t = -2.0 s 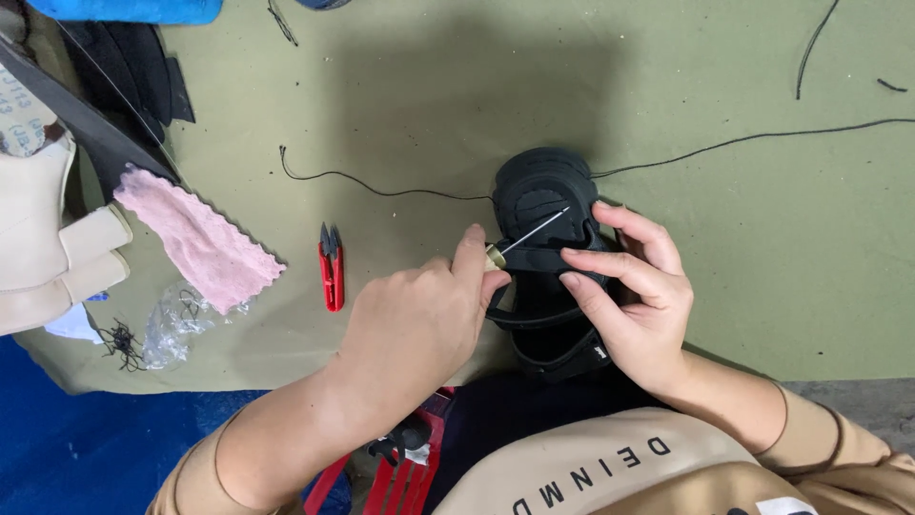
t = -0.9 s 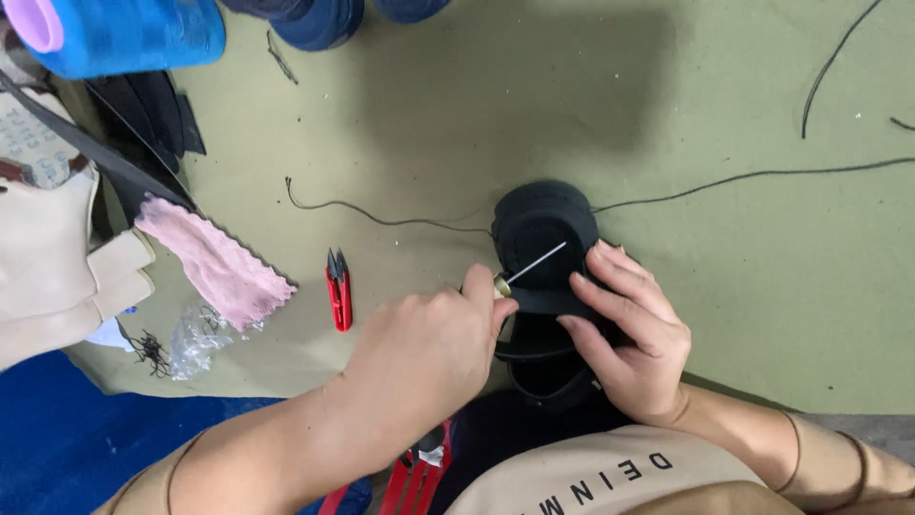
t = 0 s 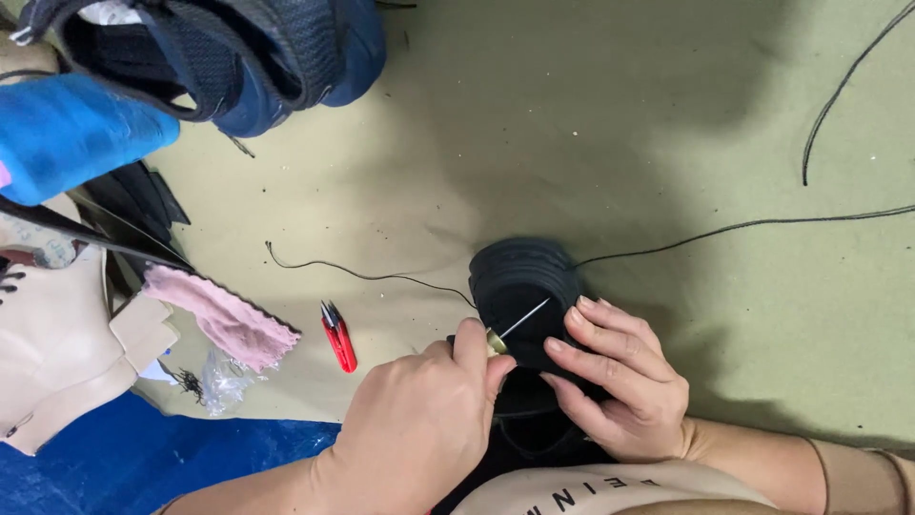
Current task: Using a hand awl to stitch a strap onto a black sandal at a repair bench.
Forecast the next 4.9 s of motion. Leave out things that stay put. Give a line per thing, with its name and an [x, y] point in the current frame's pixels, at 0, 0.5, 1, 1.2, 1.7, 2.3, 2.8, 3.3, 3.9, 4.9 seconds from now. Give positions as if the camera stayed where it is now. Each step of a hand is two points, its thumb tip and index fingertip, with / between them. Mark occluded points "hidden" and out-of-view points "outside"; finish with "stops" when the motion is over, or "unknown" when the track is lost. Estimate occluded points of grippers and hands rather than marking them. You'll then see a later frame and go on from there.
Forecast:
wooden-handled awl: [495, 342] [497, 334] [483, 335] [474, 334] [468, 329] [467, 329] [465, 327] [462, 344] [479, 333] [503, 320]
left hand: [506, 367]/[466, 340] [506, 356]/[467, 343] [484, 356]/[466, 326] [474, 351]/[462, 319] [469, 347]/[461, 312] [461, 343]/[465, 328] [448, 335]/[441, 356] [454, 377]/[434, 344] [478, 365]/[452, 339] [505, 347]/[467, 341]
right hand: [548, 377]/[557, 348] [550, 375]/[556, 347] [552, 377]/[556, 352] [548, 383]/[551, 359] [545, 385]/[549, 357] [552, 384]/[549, 357] [553, 381]/[548, 358] [555, 379]/[547, 351] [555, 358]/[551, 340] [555, 358]/[552, 340]

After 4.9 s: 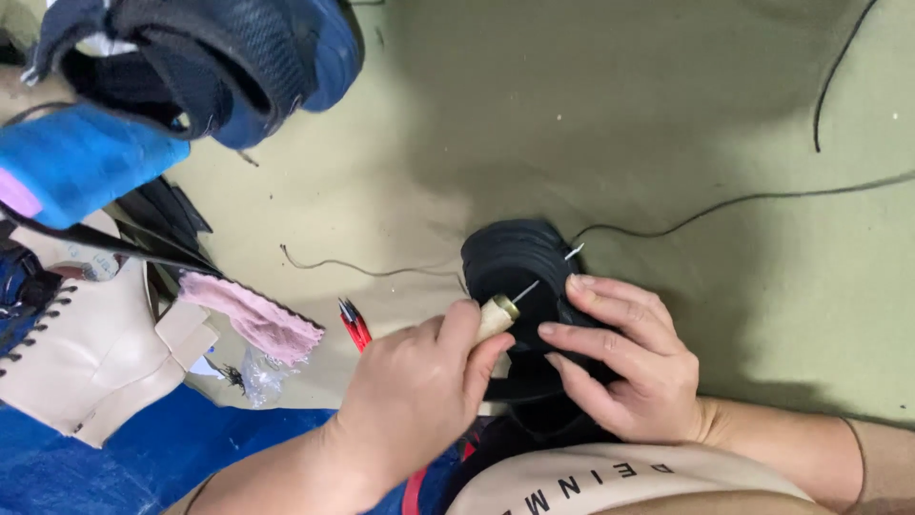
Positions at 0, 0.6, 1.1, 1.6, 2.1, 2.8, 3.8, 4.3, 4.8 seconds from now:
black sandal: [526, 318] [530, 399] [506, 438] [497, 449] [503, 456] [512, 449] [512, 440] [518, 415] [529, 377]
wooden-handled awl: [500, 312] [460, 371] [440, 404] [442, 415] [449, 423] [457, 417] [460, 412] [473, 374] [488, 347]
long black thread: [743, 199] [743, 199] [721, 297] [842, 271] [636, 311] [694, 346] [706, 328] [743, 251] [729, 266]
left hand: [503, 339]/[465, 334] [458, 391]/[454, 348] [440, 423]/[435, 382] [440, 436]/[433, 395] [447, 436]/[436, 406] [450, 420]/[434, 402] [460, 419]/[438, 400] [480, 395]/[458, 366] [498, 371]/[472, 341]
right hand: [556, 349]/[551, 331] [670, 356]/[659, 315] [727, 374]/[698, 368] outside [619, 398]/[606, 386] [557, 458]/[581, 469] [577, 415]/[590, 417] [588, 306]/[564, 297] [564, 379]/[552, 300]

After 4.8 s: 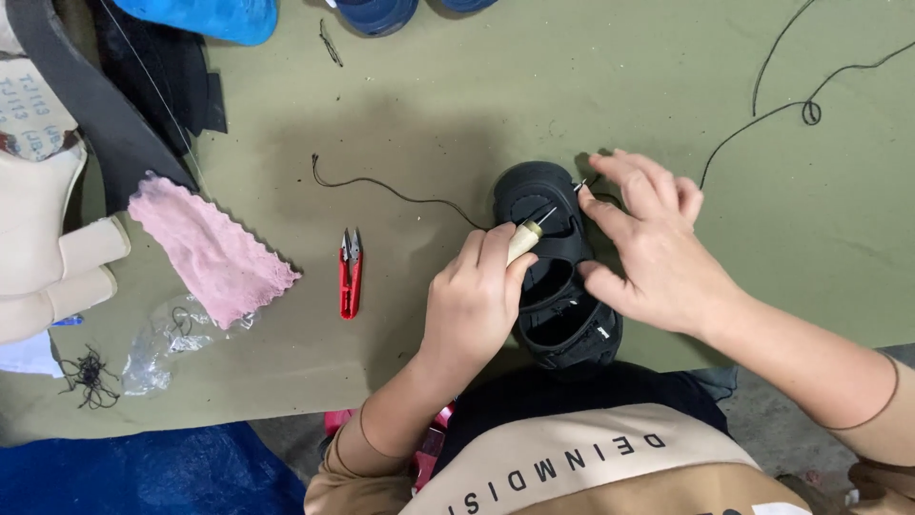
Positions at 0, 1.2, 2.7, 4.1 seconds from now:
black sandal: [555, 269] [516, 295] [543, 299] [535, 293]
wooden-handled awl: [528, 235] [480, 288] [495, 290] [489, 284]
long black thread: [722, 145] [666, 183] [716, 128] [668, 157]
left hand: [532, 257]/[511, 233] [480, 317]/[473, 303] [493, 316]/[487, 307] [492, 312]/[468, 306]
right hand: [584, 271]/[582, 202] [531, 297]/[529, 237] [893, 22]/[867, 35] [573, 250]/[575, 213]

